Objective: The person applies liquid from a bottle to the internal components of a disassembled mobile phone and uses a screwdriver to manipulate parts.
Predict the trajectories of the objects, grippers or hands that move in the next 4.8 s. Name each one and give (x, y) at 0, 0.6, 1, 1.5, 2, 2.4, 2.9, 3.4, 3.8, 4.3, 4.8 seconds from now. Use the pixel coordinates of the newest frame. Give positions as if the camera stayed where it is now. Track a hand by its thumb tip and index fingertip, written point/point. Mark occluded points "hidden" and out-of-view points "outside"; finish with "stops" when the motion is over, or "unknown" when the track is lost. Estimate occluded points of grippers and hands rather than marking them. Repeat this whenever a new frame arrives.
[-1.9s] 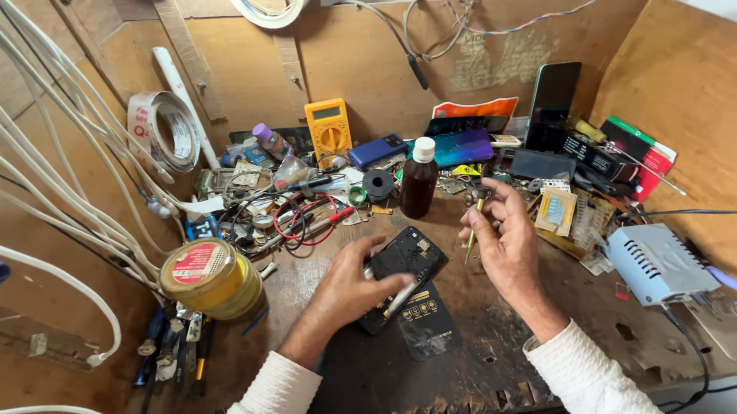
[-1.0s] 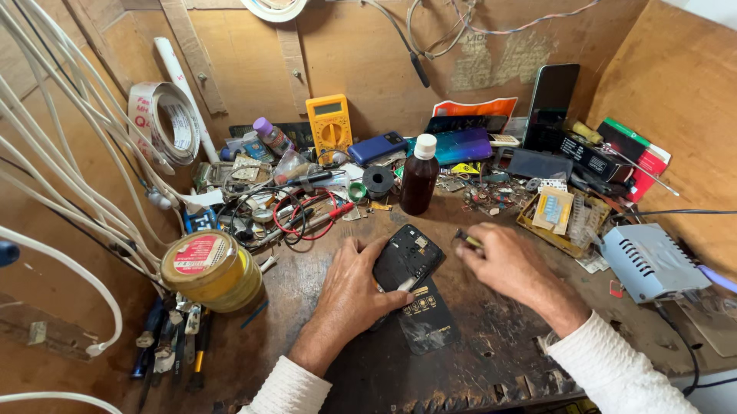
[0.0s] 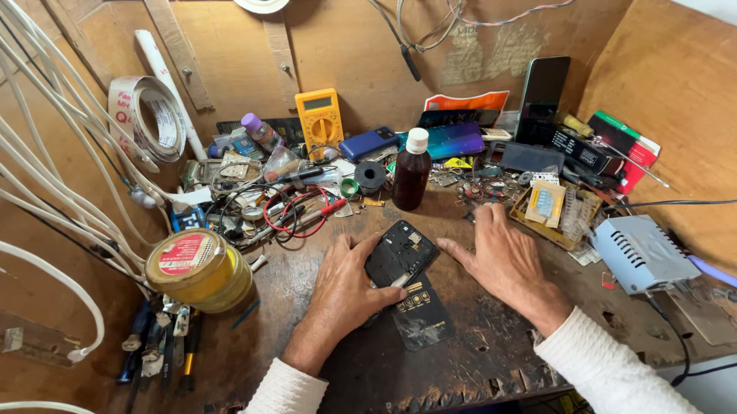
yellow-green precision screwdriver: (486, 209) (511, 213) (500, 219) (465, 201) (466, 201) (453, 194) (441, 195) (435, 196) (430, 198) (429, 194) (475, 200)
right hand: (448, 245)/(482, 214) (494, 219)/(507, 225) (482, 228)/(486, 227) (459, 207)/(449, 199) (467, 201)/(472, 175) (453, 191)/(470, 158) (437, 195)/(453, 161) (431, 196)/(445, 161) (424, 200)/(433, 165) (432, 186)/(438, 148) (474, 200)/(495, 160)

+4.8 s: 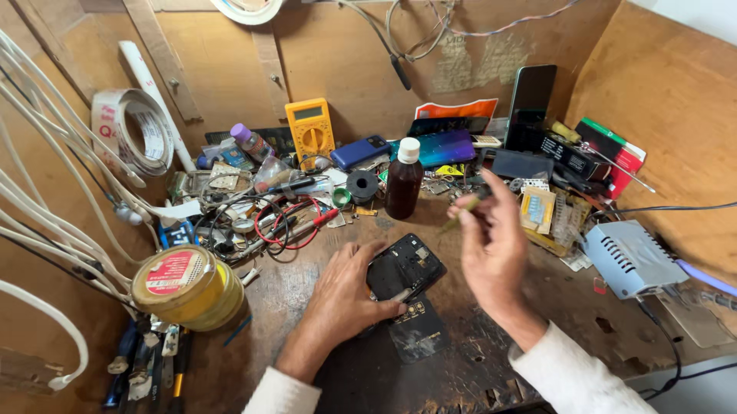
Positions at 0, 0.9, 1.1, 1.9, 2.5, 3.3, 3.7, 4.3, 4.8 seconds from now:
black smartphone without back cover: (401, 273) (422, 241) (422, 242) (403, 249) (378, 280) stops
yellow-green precision screwdriver: (464, 210) (526, 225) (526, 225) (517, 230) (507, 236) (488, 241) stops
left hand: (401, 311)/(382, 243) (442, 257)/(440, 254) (443, 262)/(439, 255) (402, 256)/(400, 235) (371, 280)/(369, 251) (366, 277)/(361, 248) (363, 278)/(356, 243) (364, 277)/(362, 242) (366, 270)/(364, 253)
right hand: (463, 210)/(482, 170) (523, 225)/(555, 199) (523, 226)/(554, 199) (518, 228)/(552, 207) (512, 234)/(527, 233) (410, 274)/(411, 262) (390, 276)/(399, 256) (429, 252)/(431, 241) (498, 248)/(511, 250)

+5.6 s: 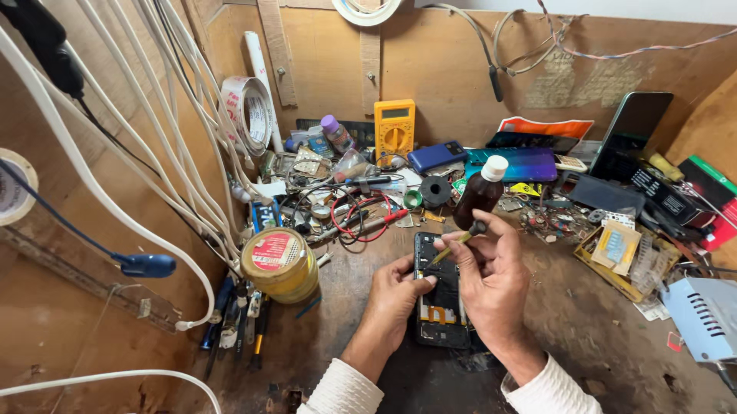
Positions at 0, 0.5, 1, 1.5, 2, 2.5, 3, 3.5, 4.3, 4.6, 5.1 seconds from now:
black smartphone without back cover: (440, 290) (441, 290) (440, 291) (440, 292) (443, 288) (484, 253) (484, 253) (487, 253) (463, 282) (450, 284) (450, 286)
yellow-green precision screwdriver: (454, 245) (451, 248) (445, 240) (445, 242) (553, 261) (600, 291) (596, 302) (593, 301) (597, 271) (578, 275) (568, 265)
left hand: (433, 282)/(436, 256) (434, 282)/(436, 256) (434, 281)/(435, 257) (432, 283)/(435, 256) (443, 284)/(440, 266) (507, 265)/(519, 243) (497, 270)/(516, 242) (499, 276)/(522, 243) (457, 280)/(460, 252) (444, 284)/(447, 257) (442, 284)/(444, 258)
right hand: (454, 243)/(473, 215) (451, 246)/(469, 216) (431, 245)/(451, 207) (450, 237)/(462, 197) (561, 259)/(596, 230) (608, 289)/(647, 265) (605, 299)/(641, 275) (599, 299)/(636, 277) (592, 279)/(621, 253) (570, 279)/(580, 260) (565, 266)/(567, 250)

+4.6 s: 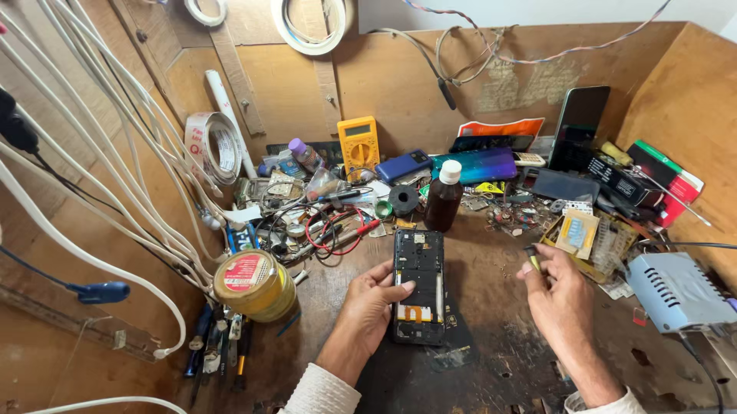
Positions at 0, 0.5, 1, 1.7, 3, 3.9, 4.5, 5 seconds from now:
black smartphone without back cover: (418, 286) (418, 288) (418, 289) (415, 285) (433, 268) stops
left hand: (411, 287)/(413, 261) (410, 287)/(411, 262) (408, 285)/(410, 264) (406, 281)/(409, 264) (430, 267)/(411, 240) (444, 264)/(416, 239) (442, 262)/(429, 254) (438, 265)/(425, 255)
right hand: (529, 268)/(537, 249) (526, 257)/(526, 241) (521, 260)/(531, 242) (454, 283)/(449, 268) (445, 291)/(431, 272) (454, 279)/(432, 278) (458, 279)/(435, 283) (454, 281)/(434, 275)

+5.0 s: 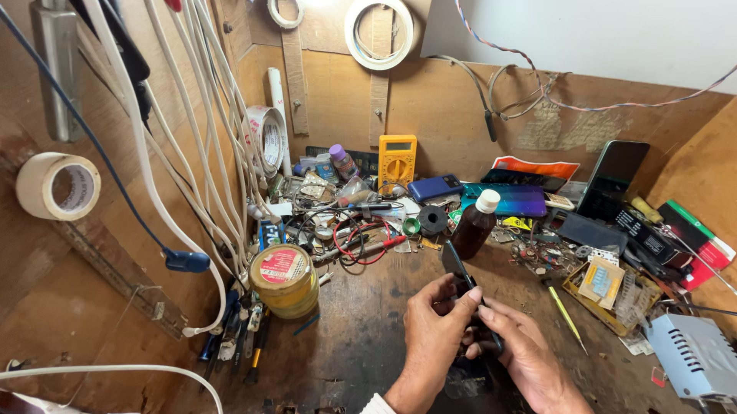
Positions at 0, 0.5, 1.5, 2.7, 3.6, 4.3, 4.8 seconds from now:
black smartphone without back cover: (471, 296) (466, 293) (443, 292) (443, 298) (446, 285) (469, 284) (450, 289)
left hand: (475, 292)/(458, 280) (456, 294)/(453, 273) (406, 265)/(434, 257) (414, 270)/(437, 266) (429, 274)/(438, 261) (435, 275)/(447, 255) (444, 275)/(436, 268)
right hand: (485, 311)/(462, 302) (479, 309)/(465, 288) (455, 320)/(462, 301) (450, 321)/(458, 293) (469, 312)/(458, 261) (507, 292)/(491, 281) (471, 310)/(451, 317)

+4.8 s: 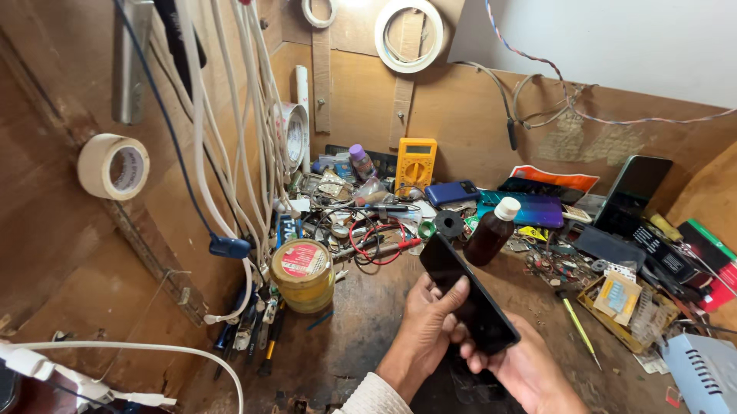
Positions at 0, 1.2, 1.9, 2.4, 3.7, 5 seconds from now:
black smartphone without back cover: (468, 294) (451, 285) (452, 288) (454, 289) (454, 281) (452, 279)
left hand: (464, 280)/(455, 272) (446, 278)/(449, 264) (446, 283)/(452, 265) (446, 278)/(452, 267) (410, 254)/(427, 263) (406, 253)/(424, 255)
right hand: (488, 317)/(466, 323) (459, 299)/(458, 279) (457, 301)/(458, 283) (454, 310)/(456, 271) (479, 298)/(481, 280) (476, 293)/(476, 275)

